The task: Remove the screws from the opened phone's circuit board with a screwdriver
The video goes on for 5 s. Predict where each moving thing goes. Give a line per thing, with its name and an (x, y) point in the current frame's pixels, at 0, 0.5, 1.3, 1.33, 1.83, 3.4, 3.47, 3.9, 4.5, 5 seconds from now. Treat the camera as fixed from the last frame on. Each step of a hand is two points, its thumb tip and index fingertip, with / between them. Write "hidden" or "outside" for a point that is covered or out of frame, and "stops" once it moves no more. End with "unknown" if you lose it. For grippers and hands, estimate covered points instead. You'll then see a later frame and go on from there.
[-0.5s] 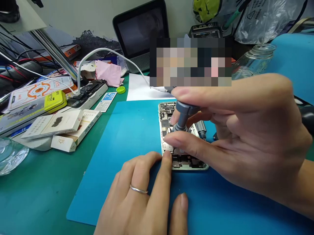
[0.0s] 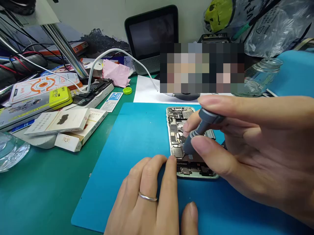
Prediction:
dark gray precision screwdriver: (198, 131) (203, 136) (202, 130) (202, 130) (202, 131) (213, 126) (217, 128) (225, 133) (209, 126) (206, 127)

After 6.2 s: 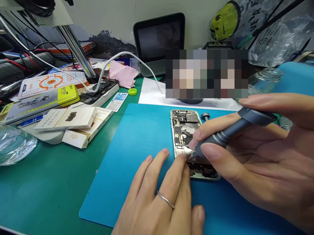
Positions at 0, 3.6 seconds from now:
dark gray precision screwdriver: (228, 134) (221, 130)
left hand: (181, 191)/(188, 161) (203, 190)/(187, 155)
right hand: (199, 141)/(222, 100) (202, 139)/(231, 101)

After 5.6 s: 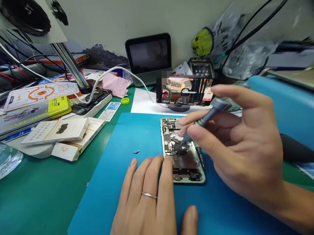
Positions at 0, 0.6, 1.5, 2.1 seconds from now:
dark gray precision screwdriver: (201, 124) (232, 131) hidden hidden
gray ribbed screwdriver: hidden (195, 140) (196, 142) (219, 131)
left hand: (180, 192)/(171, 158) (175, 193)/(175, 162) stops
right hand: (192, 121)/(213, 89) (233, 129)/(213, 133) (190, 136)/(182, 127) (216, 133)/(230, 126)

